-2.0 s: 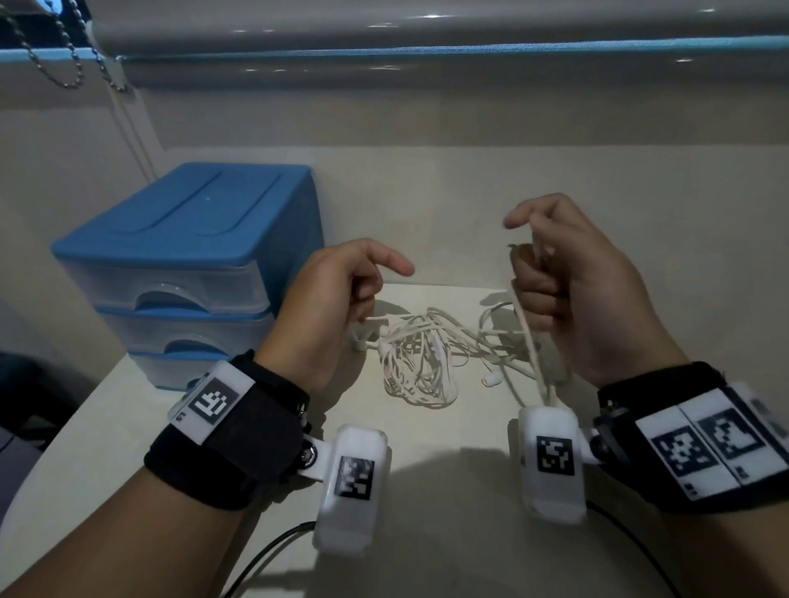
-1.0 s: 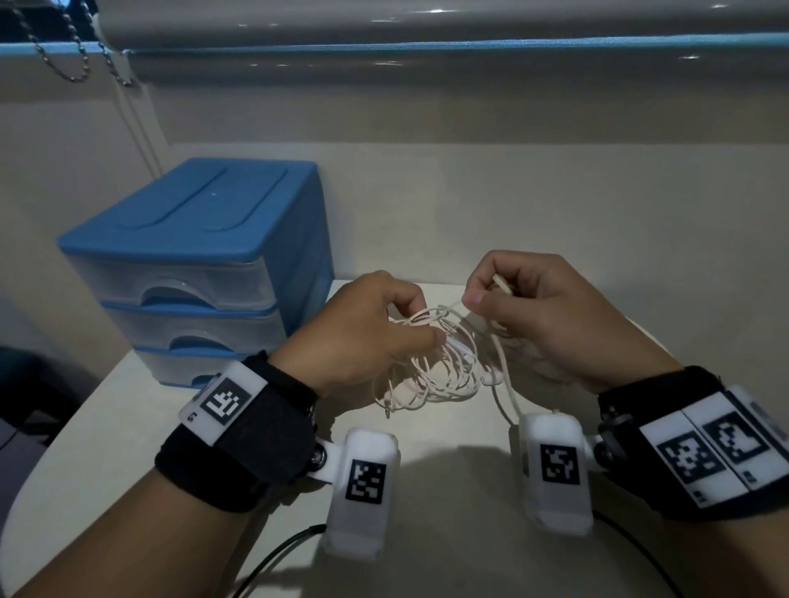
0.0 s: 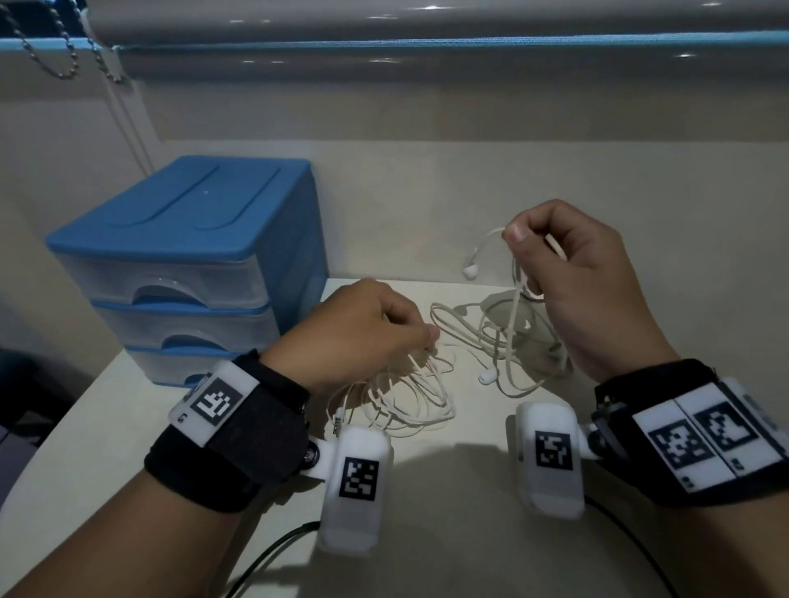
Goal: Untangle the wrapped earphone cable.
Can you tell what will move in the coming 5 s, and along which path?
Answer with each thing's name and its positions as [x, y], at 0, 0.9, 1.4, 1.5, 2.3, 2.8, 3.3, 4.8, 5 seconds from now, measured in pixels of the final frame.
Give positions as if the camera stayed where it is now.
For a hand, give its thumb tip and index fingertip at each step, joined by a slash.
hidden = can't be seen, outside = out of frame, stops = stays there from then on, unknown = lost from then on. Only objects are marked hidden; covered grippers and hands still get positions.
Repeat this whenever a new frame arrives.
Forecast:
tangled white earphones: [397, 392] [397, 387] [397, 387] [397, 387] [397, 387] [397, 387] [401, 387] [439, 341] [421, 331]
cream flat-cable earphones: [508, 314] [470, 299] [470, 291] [481, 294] [487, 358] stops
left hand: [444, 328]/[437, 347] [435, 270]/[438, 260] [437, 272]/[455, 223] [434, 265]/[454, 225] [409, 271]/[425, 279] [402, 247]/[422, 255] [406, 263]/[429, 279] [441, 321]/[443, 304] [413, 308]/[419, 314]
right hand: [513, 226]/[513, 246] [442, 312]/[438, 251] [456, 275]/[449, 286] [469, 261]/[461, 287] [478, 270]/[498, 216] [429, 291]/[418, 287] [405, 357]/[405, 366] [487, 229]/[452, 231] [530, 198]/[497, 196]

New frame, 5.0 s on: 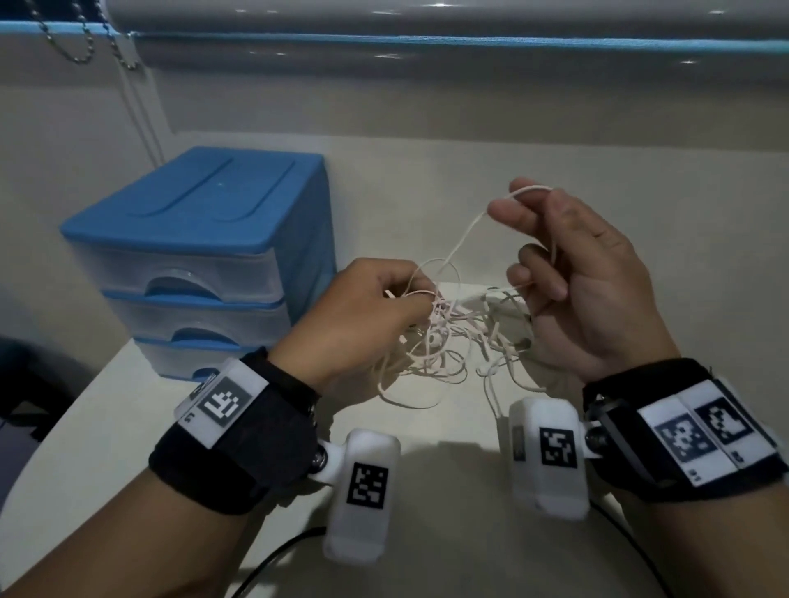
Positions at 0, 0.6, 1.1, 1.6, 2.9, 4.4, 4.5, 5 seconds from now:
tangled white earphones: [434, 330] [440, 317] [443, 319] [429, 301] [436, 298] [446, 294] [445, 295] [439, 303]
left hand: [425, 307]/[431, 313] [433, 285]/[428, 281] [437, 321]/[450, 314] [415, 261]/[438, 268] [450, 301]/[440, 284] [445, 286]/[447, 267] [447, 284]/[445, 267] [445, 294]/[442, 274]
right hand: [549, 200]/[514, 197] [566, 198]/[535, 188] [591, 193]/[577, 198] [591, 208]/[586, 229] [591, 213]/[582, 220] [477, 274]/[469, 257] [471, 275]/[473, 268] [448, 296]/[460, 284]

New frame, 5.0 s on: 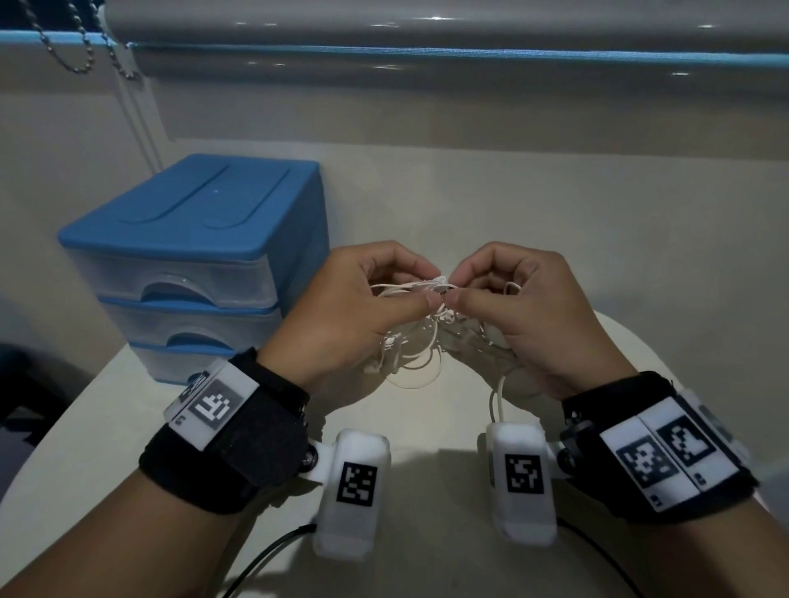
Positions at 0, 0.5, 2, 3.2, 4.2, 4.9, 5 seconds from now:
tangled white earphones: [432, 308] [428, 314] [442, 306] [439, 317] [452, 318] stops
left hand: [438, 300]/[435, 279] [439, 292]/[441, 297] [439, 292]/[427, 278] [423, 287]/[423, 297] [422, 281]/[434, 246] [433, 309]/[451, 261] [430, 316]/[447, 262]
right hand: [441, 301]/[452, 290] [445, 301]/[439, 287] [461, 263]/[458, 225] [466, 258]/[476, 296] [506, 233]/[498, 238] [494, 252]/[489, 244] [489, 259]/[486, 252]

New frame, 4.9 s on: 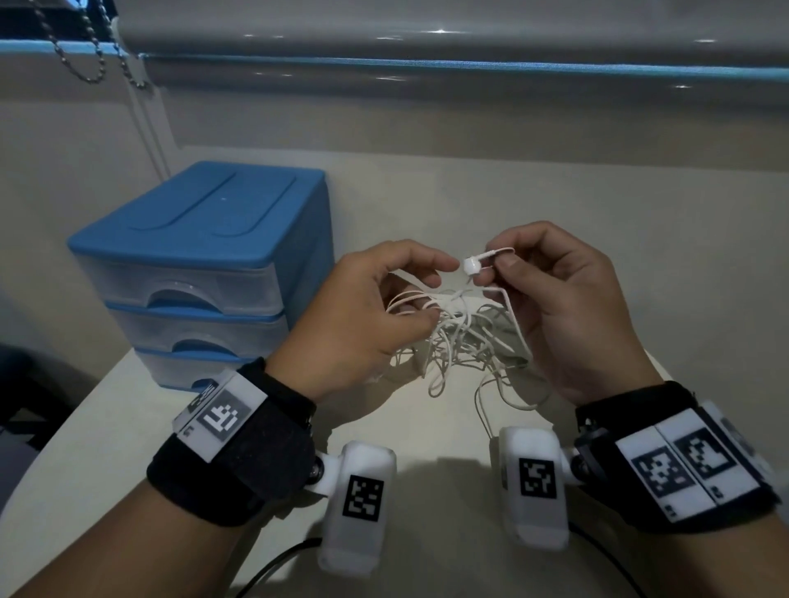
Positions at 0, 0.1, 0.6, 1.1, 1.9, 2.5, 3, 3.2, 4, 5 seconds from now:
tangled white earphones: [454, 321] [453, 326] [439, 323] [432, 314] [445, 325] [439, 324] [440, 330] [445, 338] [448, 356] [458, 356]
left hand: [437, 318]/[455, 270] [434, 324]/[451, 270] [427, 302]/[428, 300] [417, 298]/[416, 296] [439, 306]/[443, 300] [439, 294]/[438, 286] [441, 294]/[450, 284] [449, 309]/[448, 304] [429, 323]/[467, 324] [423, 305]/[432, 270]
right hand: [498, 261]/[493, 253] [493, 268]/[490, 262] [504, 295]/[480, 310] [454, 306]/[463, 301] [454, 301]/[468, 306] [437, 317]/[445, 307] [446, 310]/[457, 311] [458, 290]/[464, 302] [506, 239]/[504, 250] [523, 258]/[519, 259]

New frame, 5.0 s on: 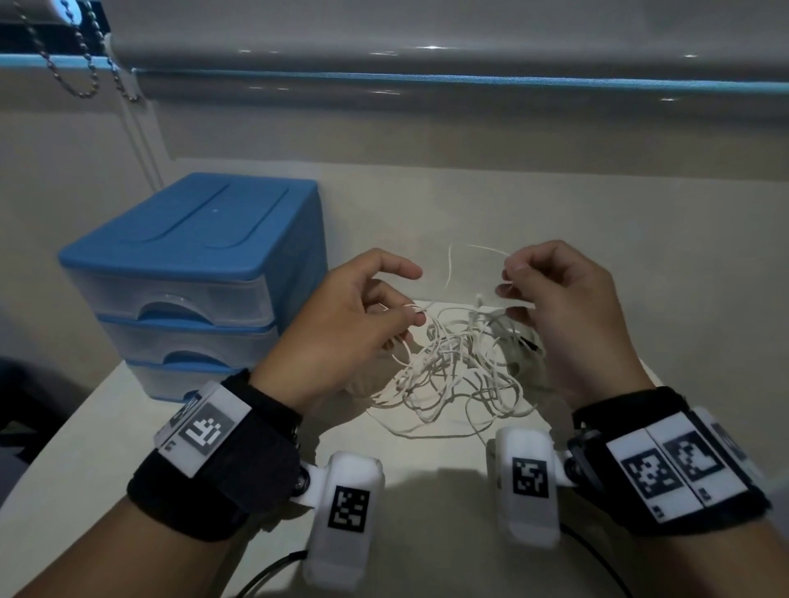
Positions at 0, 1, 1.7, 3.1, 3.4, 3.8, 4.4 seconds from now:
tangled white earphones: [450, 364] [450, 362] [452, 367] [459, 362] [462, 365] [465, 378] [456, 373]
left hand: [414, 314]/[423, 279] [415, 309]/[422, 287] [401, 269]/[411, 278] [350, 220]/[375, 219] [337, 210]/[361, 205] [400, 253]/[388, 194] [392, 248]/[413, 248]
right hand: [513, 266]/[509, 267] [447, 307]/[456, 305] [491, 266]/[490, 242] [495, 270]/[512, 251] [495, 268]/[500, 270] [480, 268]/[465, 259] [469, 293]/[474, 265]

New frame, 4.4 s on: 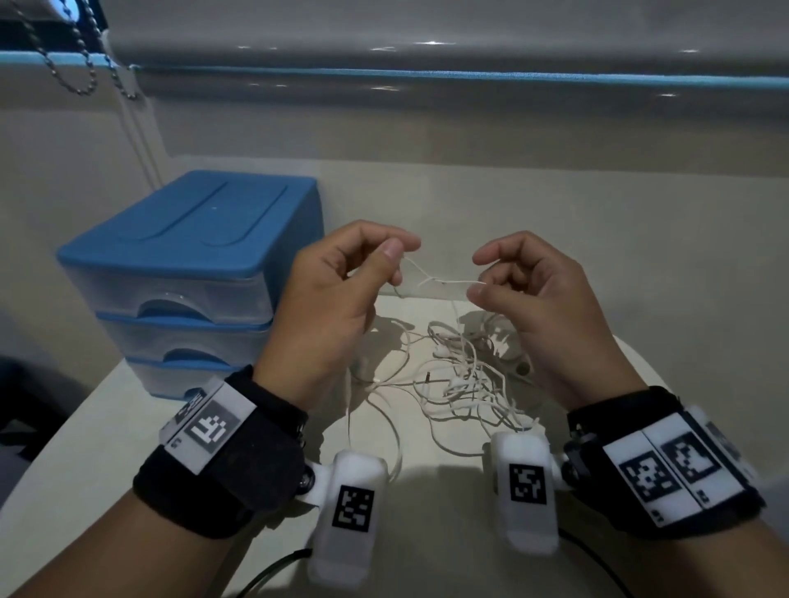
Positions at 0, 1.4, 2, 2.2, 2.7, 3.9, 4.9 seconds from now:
left hand: [393, 245]/[413, 245] [383, 239]/[409, 233] [405, 275]/[424, 269] [441, 324]/[446, 304] [435, 324]/[441, 301] [396, 294]/[415, 209] [433, 289]/[435, 243]
right hand: [469, 290]/[474, 263] [451, 297]/[459, 332] [470, 266]/[465, 298] [478, 256]/[469, 285] [478, 257]/[470, 283] [438, 307]/[420, 255] [428, 316]/[414, 284]

